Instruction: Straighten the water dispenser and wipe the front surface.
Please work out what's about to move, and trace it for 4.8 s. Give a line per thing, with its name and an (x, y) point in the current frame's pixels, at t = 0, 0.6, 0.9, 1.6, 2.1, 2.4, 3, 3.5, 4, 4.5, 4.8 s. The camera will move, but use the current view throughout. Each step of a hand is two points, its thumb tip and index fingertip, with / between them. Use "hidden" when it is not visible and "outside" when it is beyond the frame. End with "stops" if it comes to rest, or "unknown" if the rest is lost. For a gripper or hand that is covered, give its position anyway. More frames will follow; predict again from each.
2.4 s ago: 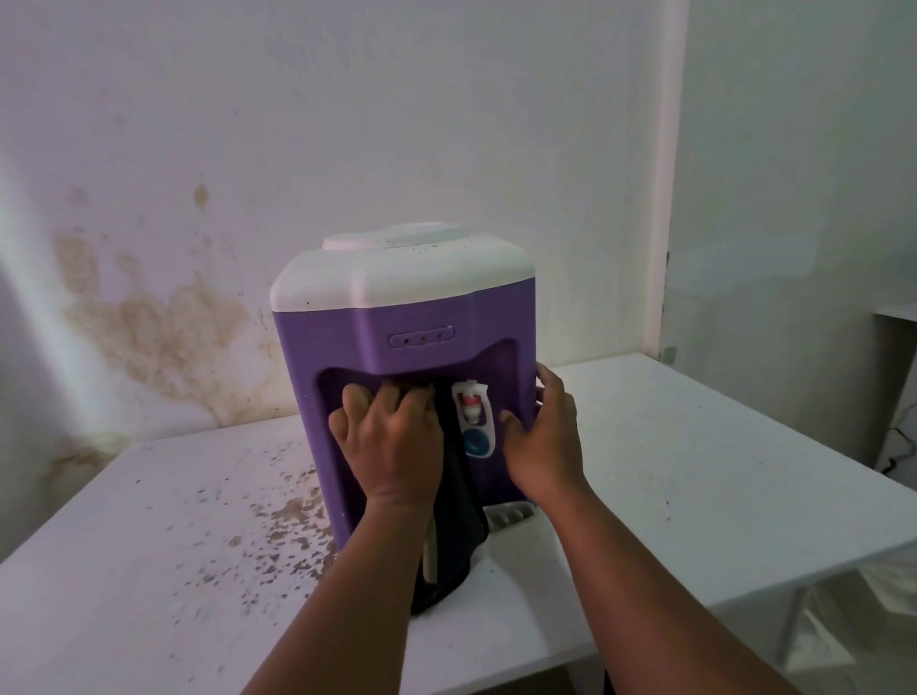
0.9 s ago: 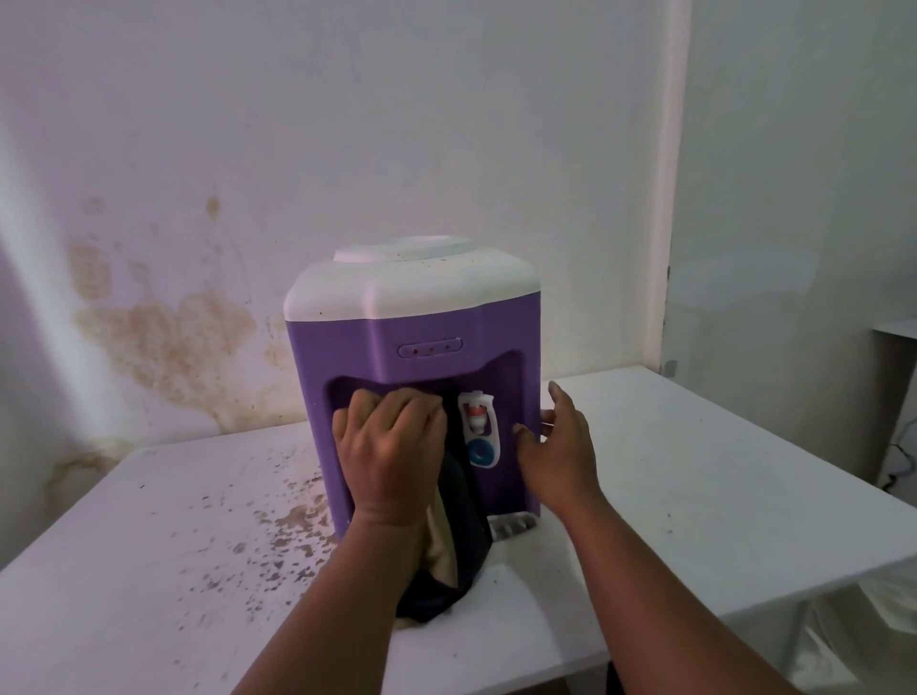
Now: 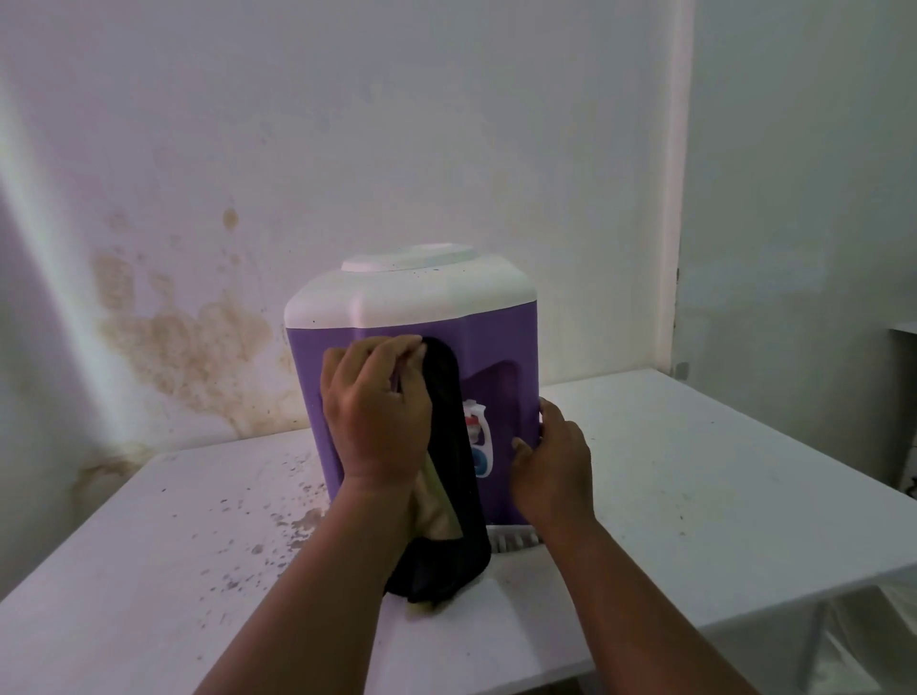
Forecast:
olive and black cleaning cloth: (444, 487) (450, 469) (450, 484) (438, 499) (460, 504) (460, 503) (473, 498) (473, 479) (490, 506) (495, 497) (500, 538)
left hand: (409, 352)/(410, 346) (407, 321)/(406, 319) (426, 341)/(423, 337) (437, 326)/(438, 316) (449, 303)/(433, 273) (479, 296)/(443, 270) (465, 302)/(441, 270) stops
right hand: (517, 441)/(531, 403) (517, 448)/(531, 408) (518, 449)/(532, 406) (466, 357)/(474, 334) (483, 347)/(494, 328) (482, 355)/(489, 337) (494, 362)/(503, 335) (512, 338)/(524, 310) (522, 370)/(533, 346) (518, 347)/(528, 320) (514, 432)/(535, 409)

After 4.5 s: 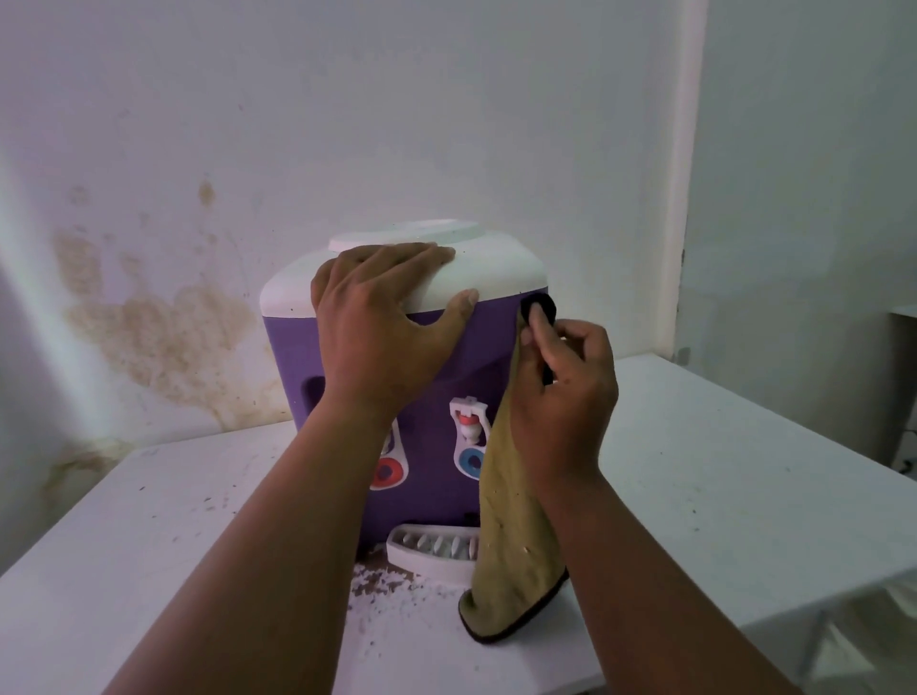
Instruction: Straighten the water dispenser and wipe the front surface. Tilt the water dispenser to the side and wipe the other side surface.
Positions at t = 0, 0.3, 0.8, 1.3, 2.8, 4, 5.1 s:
purple and white water dispenser: (411, 384) (411, 384) (411, 384) (411, 384) (419, 387) (394, 394) (383, 386)
olive and black cleaning cloth: (507, 502) (510, 543) (508, 517) (503, 547) (554, 543) (516, 586) (473, 630)
left hand: (469, 286)/(444, 250) (470, 287)/(444, 253) (471, 286)/(445, 253) (468, 289)/(443, 253) (415, 563)/(414, 543) (390, 568)/(372, 542) (353, 514)/(331, 488)
right hand: (531, 335)/(541, 305) (523, 428)/(546, 402) (520, 380)/(550, 359) (522, 470)/(545, 461) (614, 423)/(614, 446) (479, 510)/(518, 468) (327, 562)/(348, 528)

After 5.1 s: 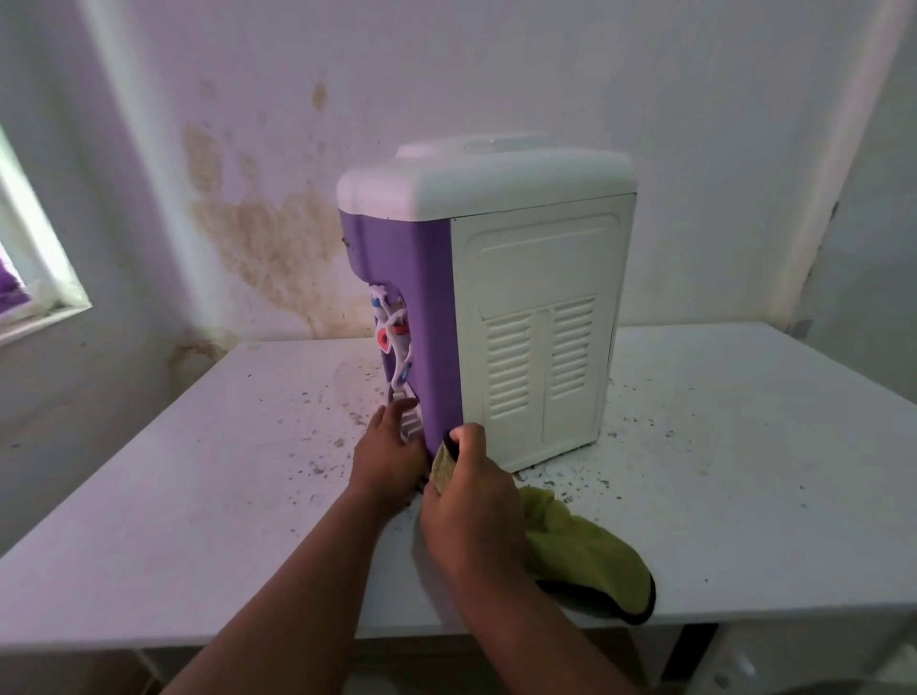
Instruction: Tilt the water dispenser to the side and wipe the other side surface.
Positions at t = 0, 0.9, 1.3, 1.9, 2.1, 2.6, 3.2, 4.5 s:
olive and black cleaning cloth: (562, 545) (509, 431) (485, 405) (463, 389) (470, 380) (470, 378) (466, 400) (554, 379)
left hand: (442, 425)/(421, 399) (424, 218)/(401, 164) (432, 214)/(435, 163) (427, 219)/(429, 169) (435, 218)/(438, 170) (436, 215)/(439, 169) (408, 198)/(432, 169) (430, 206)/(436, 173)
right hand: (426, 459)/(449, 432) (506, 256)/(510, 232) (482, 245)/(487, 223) (462, 226)/(472, 203) (487, 216)/(500, 191) (472, 224)/(481, 201) (437, 235)/(444, 215) (602, 213)/(612, 194)

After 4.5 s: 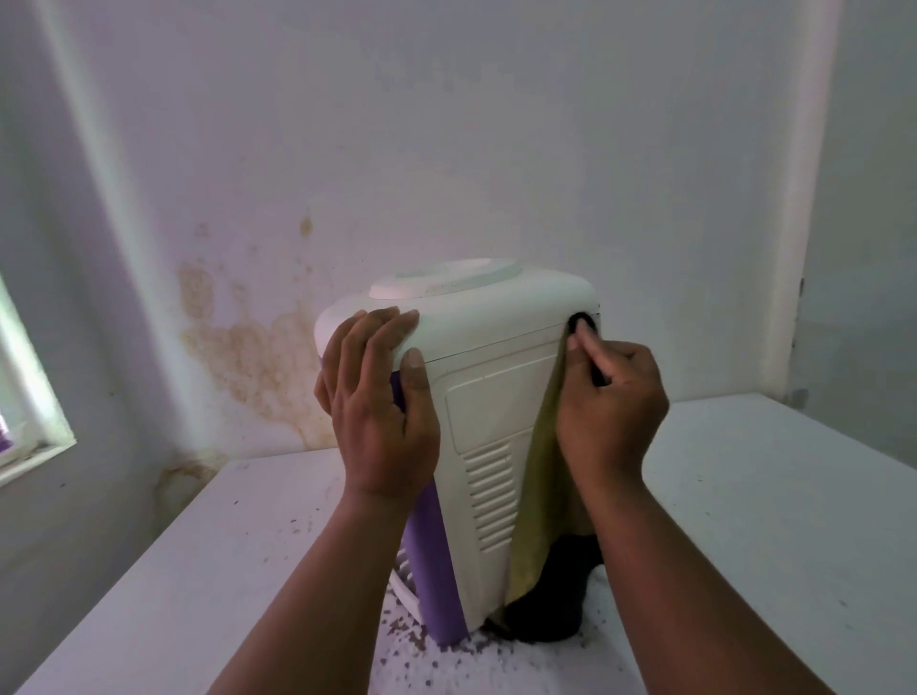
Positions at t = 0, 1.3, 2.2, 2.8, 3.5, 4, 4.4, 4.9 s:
olive and black cleaning cloth: (552, 516) (529, 531) (473, 549) (480, 555) (501, 567) (536, 553) (546, 558) (527, 581)
left hand: (405, 356)/(410, 321) (397, 357)/(411, 321) (388, 364)/(408, 324) stops
right hand: (577, 340)/(585, 321) (525, 382)/(532, 360) (450, 385)/(457, 356) (458, 379)/(467, 355) (499, 404)/(505, 383) (546, 391)/(556, 372) (564, 406)/(572, 389) (502, 431)/(510, 408)

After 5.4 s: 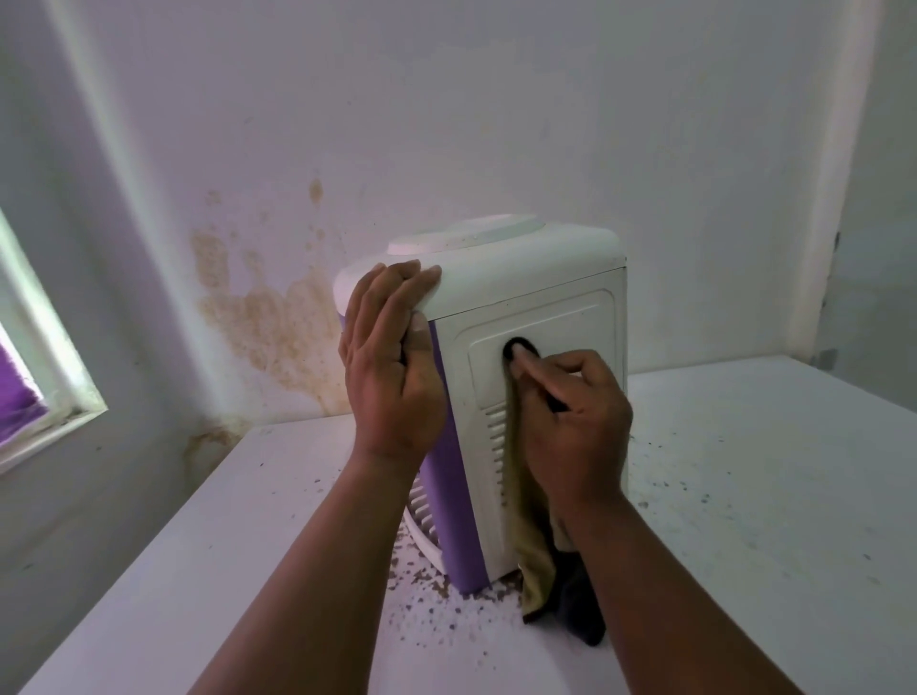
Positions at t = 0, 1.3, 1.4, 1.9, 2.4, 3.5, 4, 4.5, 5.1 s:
olive and black cleaning cloth: (542, 523) (430, 490) (432, 526) (457, 529) (472, 530) (478, 508) (485, 541) (486, 559) (492, 590)
left hand: (411, 322)/(430, 284) (406, 293)/(406, 276) (433, 344)/(430, 329) (439, 343)/(432, 335) (456, 352)/(449, 342) (448, 337)/(444, 332) (459, 385)/(451, 383) (463, 412)/(456, 412) (478, 454)/(473, 451)
right hand: (521, 368)/(529, 348) (483, 268)/(480, 212) (478, 294)/(475, 240) (476, 296)/(484, 234) (503, 291)/(527, 230) (505, 293)/(529, 236) stops

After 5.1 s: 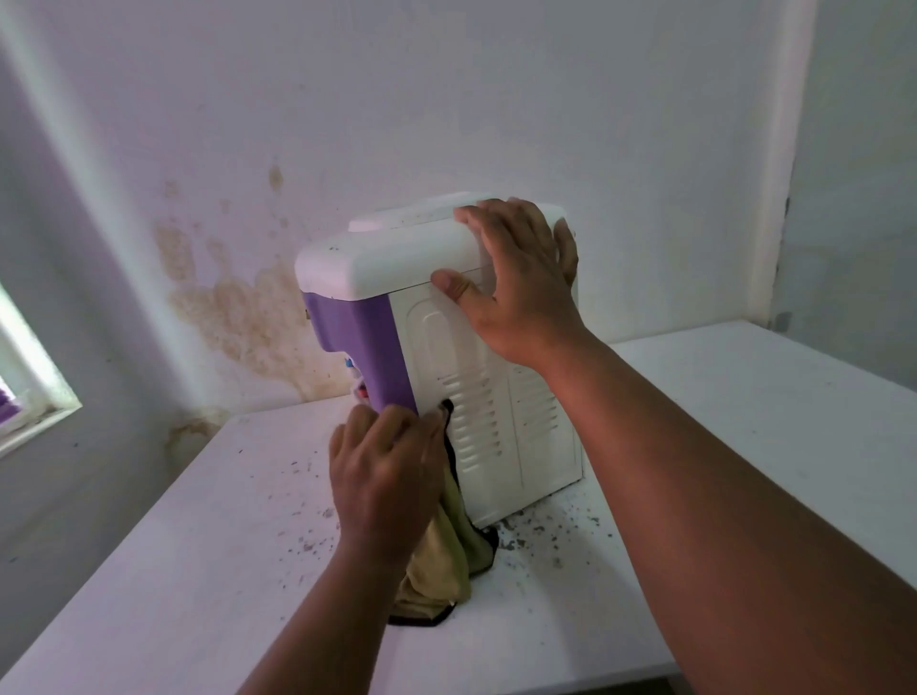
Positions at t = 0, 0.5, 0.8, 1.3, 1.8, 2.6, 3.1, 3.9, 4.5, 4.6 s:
olive and black cleaning cloth: (444, 545) (454, 558) (446, 540) (450, 559) (517, 566) (485, 583) (496, 569) (488, 575) stops
left hand: (430, 423)/(425, 420) (441, 461)/(439, 461) (432, 413)/(428, 408) (446, 447)/(446, 447) (404, 413)/(358, 399) (402, 444)/(375, 419) stops
right hand: (441, 266)/(466, 215) (439, 268)/(464, 215) (441, 266)/(466, 214) (463, 405)/(468, 383) (511, 366)/(511, 356) (458, 401)/(466, 391) (489, 393)/(497, 381) (473, 414)/(479, 405) (470, 431)/(473, 422) (488, 423)/(493, 415)

